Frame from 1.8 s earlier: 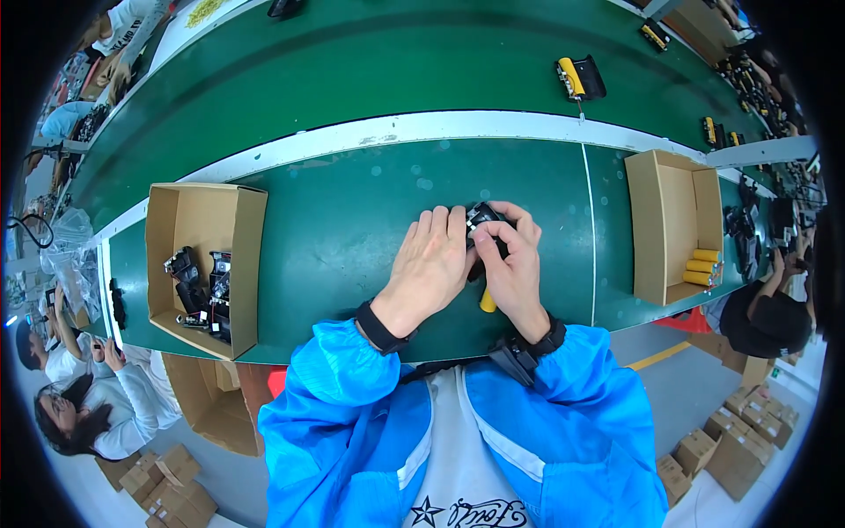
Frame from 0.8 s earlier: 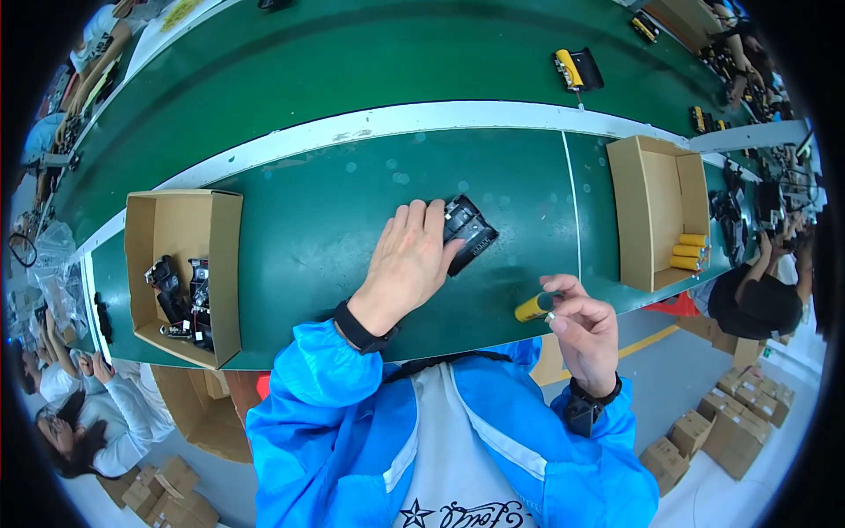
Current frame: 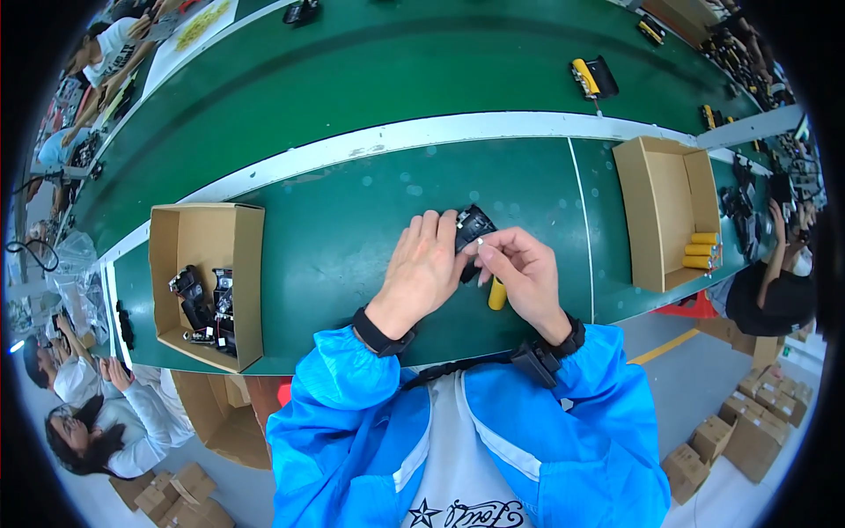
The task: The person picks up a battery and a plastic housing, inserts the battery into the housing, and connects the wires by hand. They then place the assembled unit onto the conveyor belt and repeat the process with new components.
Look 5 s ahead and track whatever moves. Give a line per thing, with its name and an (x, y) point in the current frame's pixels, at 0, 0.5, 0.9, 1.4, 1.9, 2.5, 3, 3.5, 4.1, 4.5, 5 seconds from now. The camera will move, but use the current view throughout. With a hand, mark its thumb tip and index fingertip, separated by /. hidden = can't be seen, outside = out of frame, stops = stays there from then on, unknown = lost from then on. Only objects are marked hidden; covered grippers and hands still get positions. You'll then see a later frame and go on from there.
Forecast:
black plastic housing: (473, 230) (472, 225) (472, 226) (473, 229) (480, 229) (481, 215) (469, 212) (463, 217) (455, 216) (460, 221) (452, 217)
yellow battery: (498, 293) (492, 287) (494, 287) (494, 286) (506, 272) (510, 228) (479, 224) (471, 218) (461, 218) (460, 220) (457, 214)
left hand: (461, 251)/(450, 213) (462, 253)/(453, 217) (463, 252)/(453, 219) (466, 252)/(454, 223) (472, 252)/(450, 219) (481, 239)/(454, 219) (448, 260)/(450, 215) (430, 256)/(450, 230) (416, 262)/(439, 234) (414, 259)/(438, 233) (444, 235)/(438, 210)
right hand: (484, 256)/(481, 248) (472, 238)/(473, 235) (474, 236)/(473, 233) (470, 232)/(470, 228) (506, 286)/(501, 260) (503, 253)/(503, 224) (473, 252)/(466, 231) (465, 245)/(465, 218) (451, 254)/(455, 208) (449, 253)/(463, 199) (446, 255)/(457, 193)

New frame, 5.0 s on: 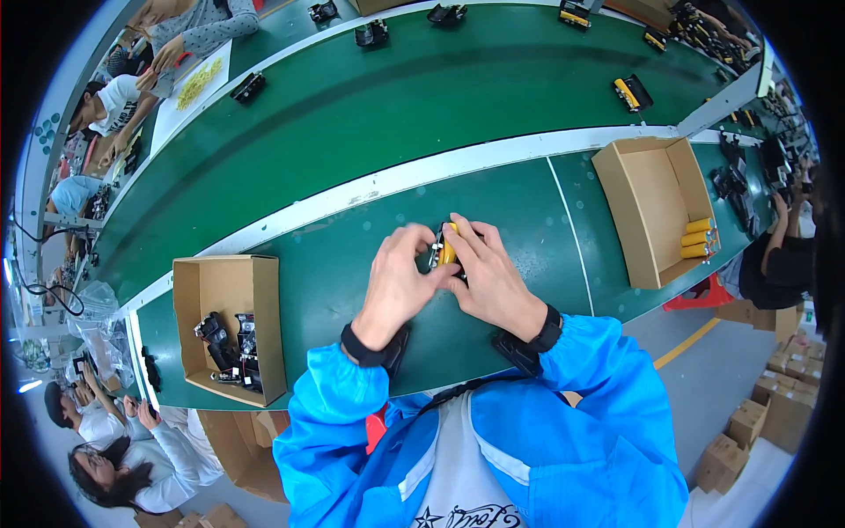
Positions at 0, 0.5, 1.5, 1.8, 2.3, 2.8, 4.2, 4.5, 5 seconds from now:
black plastic housing: (445, 248) (441, 221) (395, 150) (378, 125) stops
yellow battery: (448, 246) (422, 213) (380, 147) (364, 124) stops
black plastic housing: (371, 34) (371, 34) (389, 34) (428, 113) (442, 238) (448, 241) (443, 240) stops
yellow battery: hidden hidden hidden (611, 293) (517, 290) (522, 252) (466, 279) (464, 279) (467, 285)
left hand: (442, 266)/(434, 243) (410, 227)/(398, 216) (398, 41)/(354, 29) (407, 126)/(414, 73) (426, 238)/(394, 209) (449, 250)/(432, 221) (437, 262)/(421, 234) (434, 263)/(418, 233) (434, 261)/(420, 241)
right hand: (447, 284)/(449, 226) (656, 227)/(671, 210) (782, 308)/(773, 296) (628, 237)/(622, 237) (514, 245)/(508, 250) (518, 283)/(519, 276) (441, 246)/(441, 243) stops

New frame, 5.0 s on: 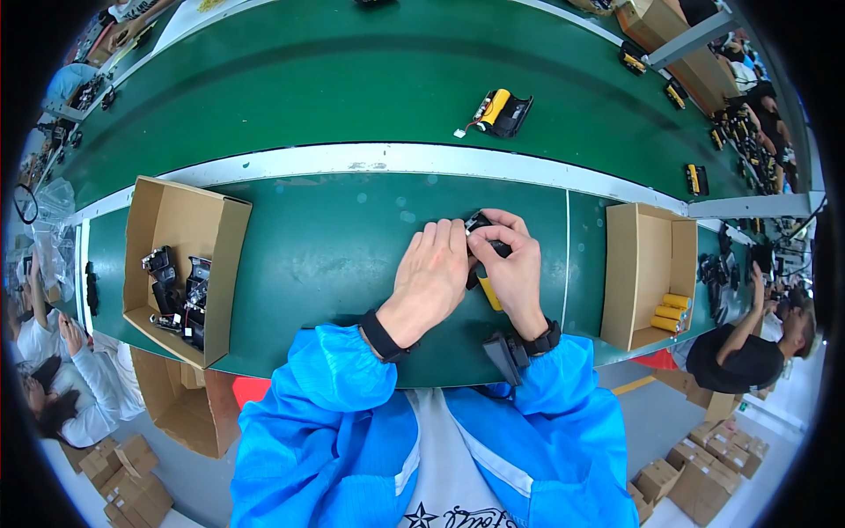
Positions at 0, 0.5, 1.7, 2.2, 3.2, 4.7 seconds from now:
black plastic housing: (481, 238) (486, 246) (466, 233) (457, 237) (455, 241) (441, 108)
yellow battery: (491, 293) (526, 253) (475, 239) (461, 239) (455, 244) (428, 96)
left hand: (466, 258)/(460, 234) (475, 260)/(460, 232) (419, 274)/(448, 245) (446, 257)/(449, 220) (457, 264)/(440, 220) (428, 104)/(414, 88)
right hand: (475, 245)/(478, 238) (525, 272)/(524, 247) (459, 264)/(472, 229) (453, 267)/(472, 220) (467, 272)/(468, 218) (676, 295)/(680, 308)

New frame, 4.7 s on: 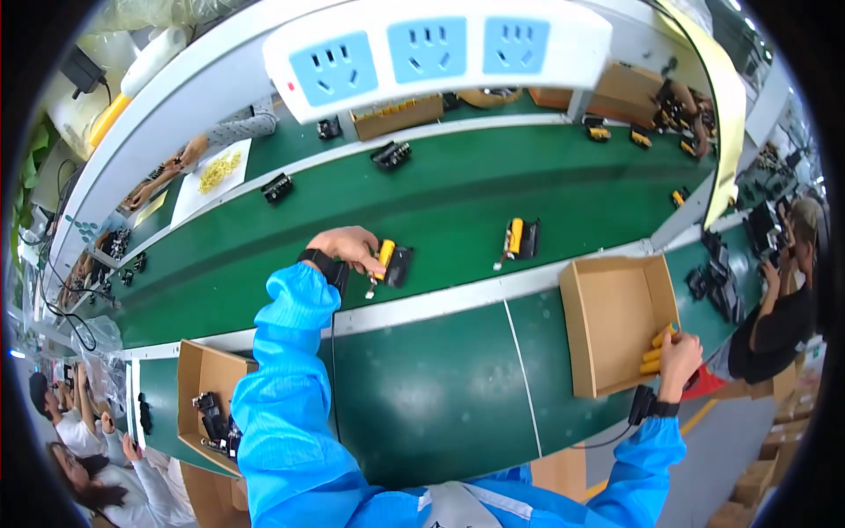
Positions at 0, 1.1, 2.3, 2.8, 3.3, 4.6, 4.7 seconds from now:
black plastic housing: (396, 265) (378, 288) stops
yellow battery: (384, 257) (369, 285) stops
black plastic housing: (391, 156) (353, 346) (370, 395) (363, 392) (373, 385) stops
yellow battery: hidden (644, 332) (465, 453) (392, 427) (410, 425) (413, 413) (424, 402)
shallow cardboard box: (621, 323) (607, 316) (576, 329) stops
left hand: (383, 267)/(374, 253) (318, 365)/(320, 332) (383, 391)/(360, 365) (391, 398)/(371, 371) (389, 399)/(374, 370) (390, 395)/(371, 378) (392, 395)/(372, 378)
right hand: (665, 333)/(675, 342) (647, 325)/(648, 306) (462, 420)/(456, 419) (390, 391)/(389, 389) (392, 387)/(391, 383) (416, 422)/(416, 401) (422, 413)/(417, 395)

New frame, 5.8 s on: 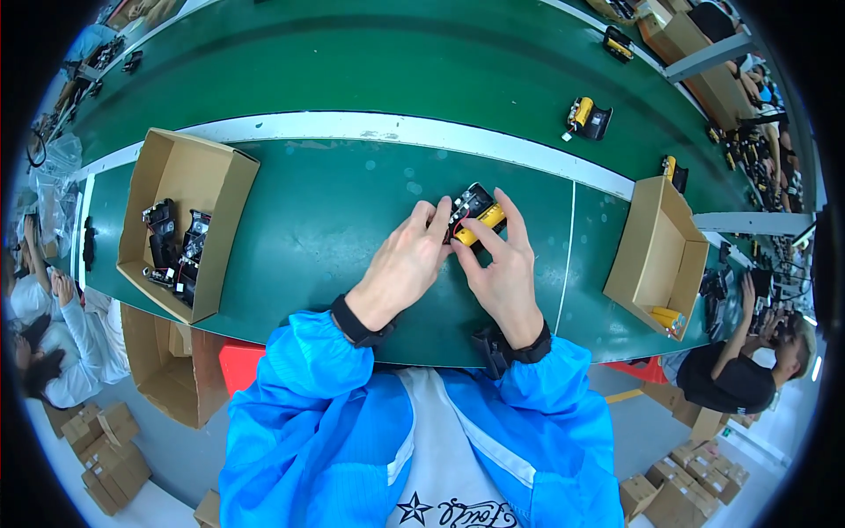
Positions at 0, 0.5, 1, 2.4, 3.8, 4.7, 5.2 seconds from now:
black plastic housing: (473, 211) (463, 207) (459, 195) (492, 207) (458, 59) stops
yellow battery: (481, 224) (474, 215) (468, 202) (483, 189) (448, 51) stops
black plastic housing: outside outside outside outside outside (363, 220) (368, 210)
bunch of three yellow batteries: (667, 318) (667, 318) (667, 318) (667, 318) (497, 233) (496, 213) (498, 212)
left hand: (446, 247)/(446, 205) (426, 248)/(448, 224) (419, 242)/(442, 217) (433, 206)/(412, 185) (374, 9)/outside (313, 236)/(338, 211) (333, 208)/(353, 177)
right hand: (460, 244)/(469, 219) (456, 236)/(471, 204) (448, 234)/(463, 197) (649, 325)/(654, 342) (528, 233)/(533, 251) (562, 238)/(564, 222) (607, 335)/(614, 303)

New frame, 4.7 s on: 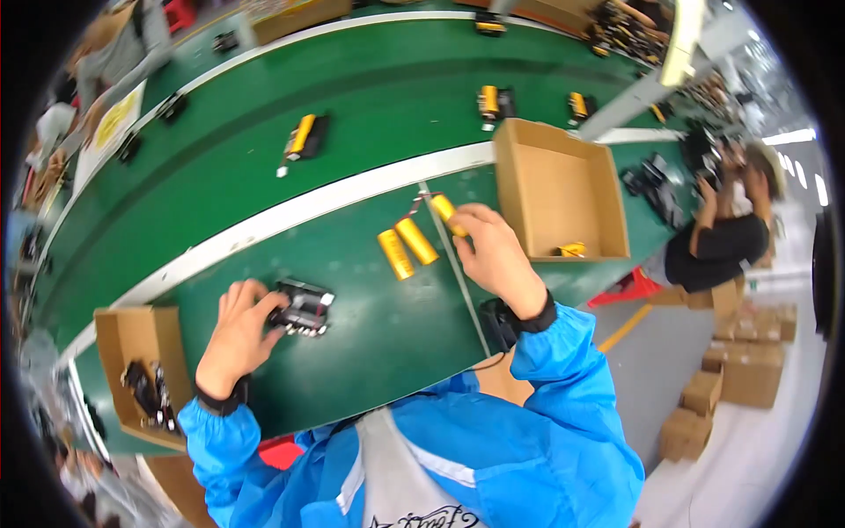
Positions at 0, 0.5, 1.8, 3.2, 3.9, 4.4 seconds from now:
black plastic housing: (302, 306) (304, 296) (303, 283) (309, 292) stops
yellow battery: (570, 249) (573, 258) (363, 346) hidden (357, 327) (353, 293)
left hand: (275, 336)/(283, 306) (279, 305)/(281, 273) (345, 336)/(339, 325) (319, 309)/(293, 274) (321, 309)/(297, 278) (322, 306)/(289, 280)
right hand: (483, 230)/(478, 216) (576, 287)/(568, 256) (360, 327)/(350, 335) (318, 297)/(317, 294) (324, 296)/(322, 289) (363, 299)/(351, 282)

